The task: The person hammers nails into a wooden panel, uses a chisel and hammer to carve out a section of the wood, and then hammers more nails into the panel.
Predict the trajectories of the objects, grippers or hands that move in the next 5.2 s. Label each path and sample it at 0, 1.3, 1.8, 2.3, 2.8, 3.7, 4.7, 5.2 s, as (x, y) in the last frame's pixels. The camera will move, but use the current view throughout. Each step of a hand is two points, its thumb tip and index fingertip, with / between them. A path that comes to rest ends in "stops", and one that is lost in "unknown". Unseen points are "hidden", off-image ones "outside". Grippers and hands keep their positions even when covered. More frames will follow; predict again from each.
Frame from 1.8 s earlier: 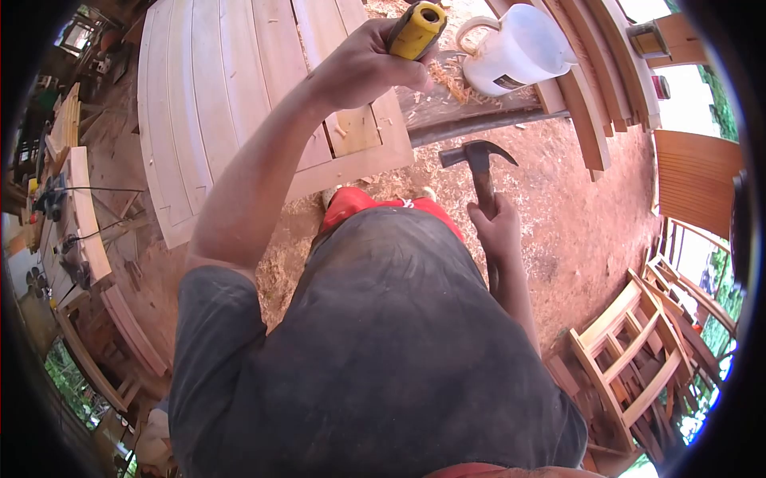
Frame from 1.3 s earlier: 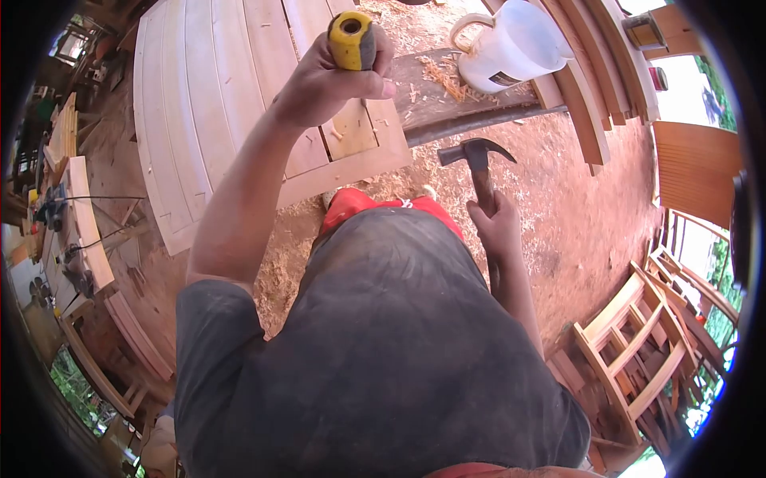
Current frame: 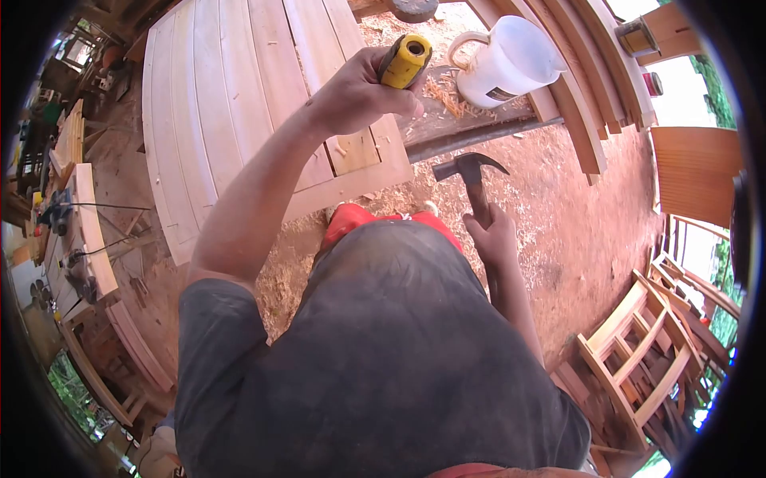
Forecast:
claw hammer with wooden handle: (476, 197) (475, 200) (477, 203) (482, 186) (463, 177) (436, 175) (475, 190) (468, 185)
chisel with yellow and black handle: (403, 66) (337, 44) (326, 47) (339, 56) (364, 39) (333, 53) (355, 47) (364, 49)
left hand: (418, 114)/(409, 94) (361, 43)/(345, 45) (364, 67)/(340, 69) (375, 80)/(356, 72) (398, 72)/(367, 60) (367, 73)/(349, 60) (363, 77)/(366, 80) (363, 83)/(369, 81)
right hand: (468, 218)/(480, 220) (455, 222)/(468, 220) (460, 225)/(471, 222) (466, 217)/(474, 215) (447, 199)/(457, 200) (429, 200)/(442, 204) (460, 213)/(471, 215) (454, 208)/(465, 204)

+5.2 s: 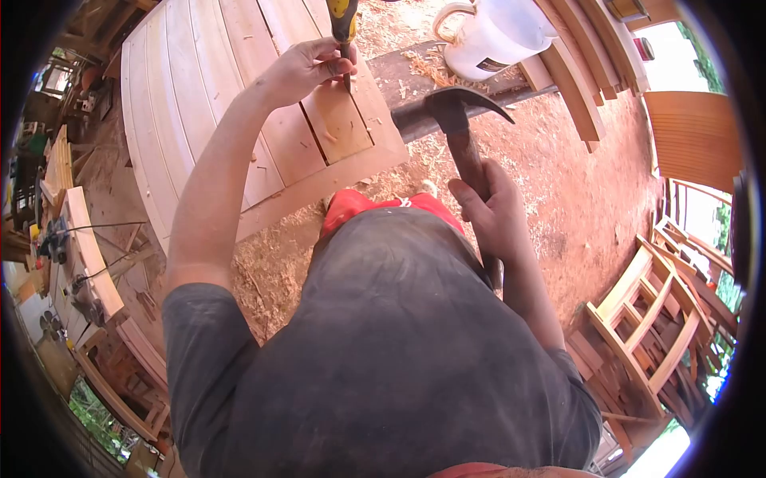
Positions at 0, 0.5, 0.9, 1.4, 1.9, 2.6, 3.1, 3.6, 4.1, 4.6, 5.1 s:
claw hammer with wooden handle: (468, 161) (439, 134) (411, 170) (405, 177) (425, 112) (403, 113) (427, 108) (447, 155) (414, 155) (416, 151) (420, 151)
chisel with yellow and black handle: (343, 30) (347, 34) (349, 32) (353, 33) (361, 26) (360, 18) (351, 14) (347, 18) (338, 19) (198, 92) (207, 110)
left hand: (346, 66)/(353, 63) (348, 69)/(348, 63) (345, 68)/(348, 61) (343, 65)/(349, 57) (346, 65)/(355, 45) (348, 66)/(351, 47) (350, 66)/(352, 51) (340, 68)/(348, 58) (353, 60)/(348, 53) (232, 108)/(233, 105) (240, 131)/(240, 123)
right hand: (455, 187)/(467, 181) (444, 172)/(449, 128) (422, 195)/(416, 155) (422, 202)/(415, 164) (430, 174)/(434, 115) (412, 170)/(423, 114) (420, 175)/(444, 117) (418, 185)/(429, 137) (419, 191)/(424, 142) (421, 184)/(427, 138) (422, 184)/(430, 143)

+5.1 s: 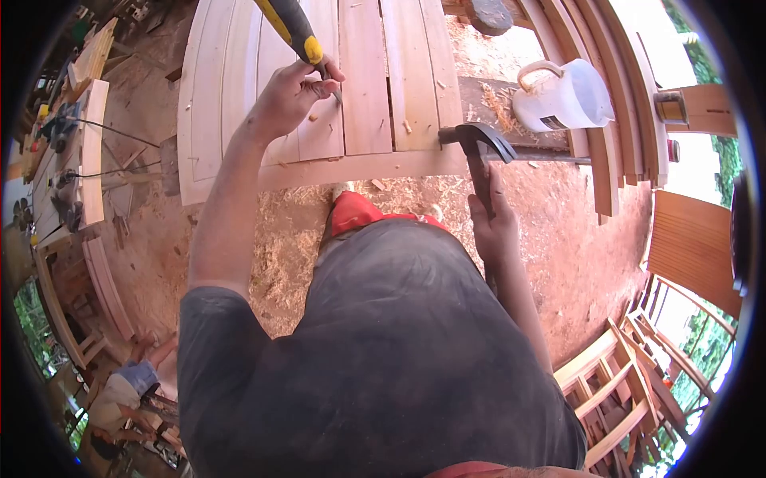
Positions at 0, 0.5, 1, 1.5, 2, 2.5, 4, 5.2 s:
claw hammer with wooden handle: (480, 171) (481, 173) (481, 172) (479, 169) (432, 126) (432, 119) (612, 105) (387, 41)
chisel with yellow and black handle: (310, 48) (311, 63) (313, 64) (348, 7) (348, 24) (349, 27) (351, 28) (352, 16)
left hand: (333, 83)/(335, 77) (327, 94)/(337, 82) (336, 98)/(338, 89) (357, 56)/(327, 48) (361, 72)/(327, 54) (359, 72)/(329, 54) (358, 71)/(329, 56) (348, 63)/(334, 51)
right hand: (473, 200)/(490, 168) (474, 199)/(492, 163) (476, 201)/(493, 164) (475, 198)/(495, 161) (435, 160)/(441, 114) (435, 156)/(445, 107) (534, 148)/(605, 88) (412, 46)/(374, 39)

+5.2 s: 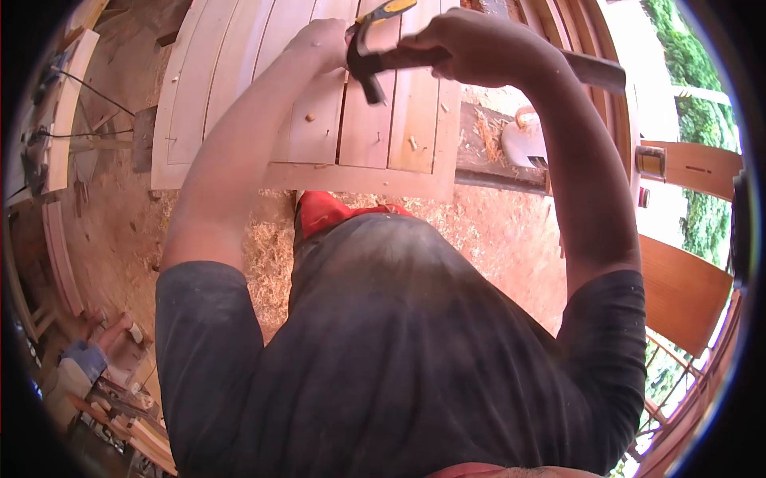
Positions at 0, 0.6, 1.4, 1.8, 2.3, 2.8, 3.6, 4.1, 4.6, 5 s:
claw hammer with wooden handle: (413, 57) (419, 80) (439, 174) (455, 183) (525, 249) (507, 186) (432, 126) (499, 73) (450, 189) (481, 305)
chisel with yellow and black handle: (371, 18) (367, 17) (360, 22) (370, 20) (374, 35) (376, 47) (371, 56) (382, 41) (393, 27) (395, 23)
left hand: (355, 65)/(342, 49) (351, 46)/(335, 46) (362, 76)/(336, 47) (363, 80)/(337, 55) (364, 77)/(353, 30) (406, 68)/(416, 31) (412, 64)/(420, 31) (408, 47)/(405, 20) (423, 54)/(420, 22) (425, 56)/(419, 20)
right hand: (438, 70)/(399, 52) (448, 105)/(427, 75) (437, 226)/(447, 217) (454, 257)/(469, 212) (561, 290)/(496, 227) (517, 177)/(510, 171) (455, 70)/(430, 102) (430, 43)/(462, 53) (488, 87)/(472, 92) (432, 368)/(466, 351)

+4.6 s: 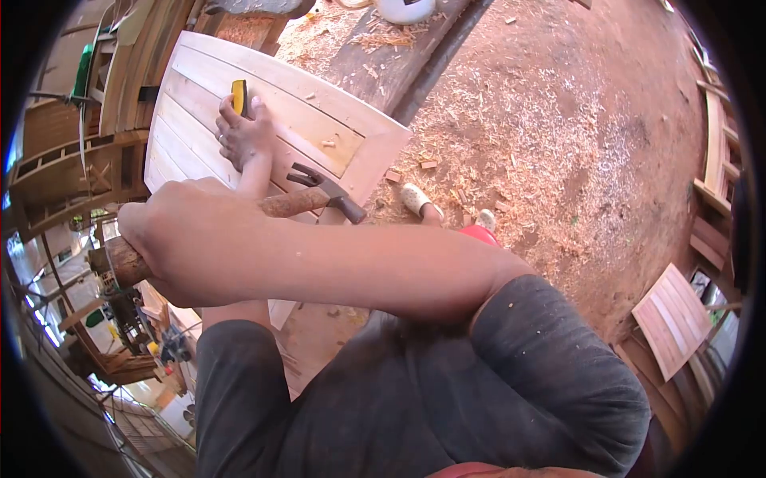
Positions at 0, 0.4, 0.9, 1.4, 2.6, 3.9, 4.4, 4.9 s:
claw hammer with wooden handle: (278, 206) (426, 238) (396, 260) (365, 88) (405, 56) (409, 200) (333, 190) (351, 175)
chisel with yellow and black handle: (239, 114) (237, 112) (246, 131) stops
left hand: (258, 102)/(229, 100) (261, 100)/(229, 100) (309, 184)/(324, 170) outside outside (298, 181)/(299, 173) stops
right hand: (148, 245)/(156, 246) (382, 364)/(386, 335) (405, 320)/(440, 316) (356, 104)/(371, 97) (456, 58)/(395, 61) (430, 252)/(426, 227) (363, 220)/(376, 203) (372, 204)/(389, 188)

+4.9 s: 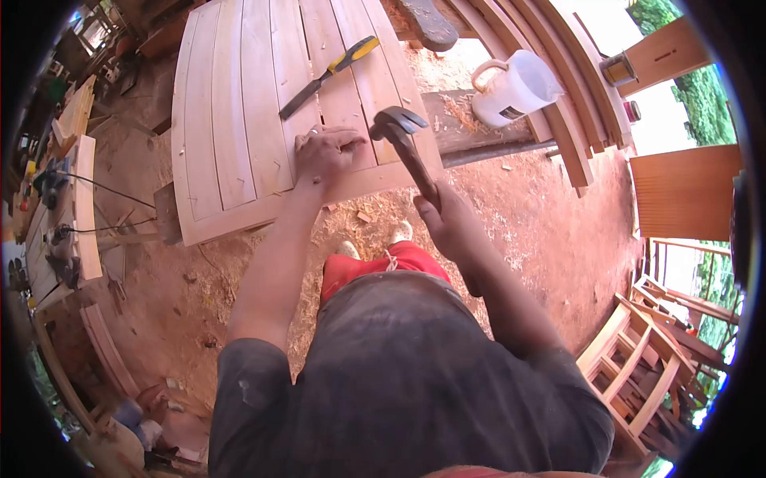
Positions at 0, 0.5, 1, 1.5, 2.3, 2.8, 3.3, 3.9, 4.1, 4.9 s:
claw hammer with wooden handle: (419, 171) (455, 186) (375, 207) (367, 202) (371, 199) (376, 196) (403, 187) (540, 81) (438, 134) (563, 177)
left hand: (357, 142)/(361, 137) (321, 129)/(326, 107) (324, 132)/(331, 114) (324, 133)/(331, 113) (323, 132)/(331, 113) (346, 118)/(354, 89) (348, 122)/(355, 84) stops
right hand: (420, 199)/(431, 199) (458, 219)/(460, 211) (408, 244)/(394, 209) (402, 246)/(389, 205) (402, 241)/(392, 203) (395, 235)/(394, 200) (408, 225)/(414, 191) (487, 145)/(477, 133) (422, 184)/(431, 186) (464, 168)/(467, 161)

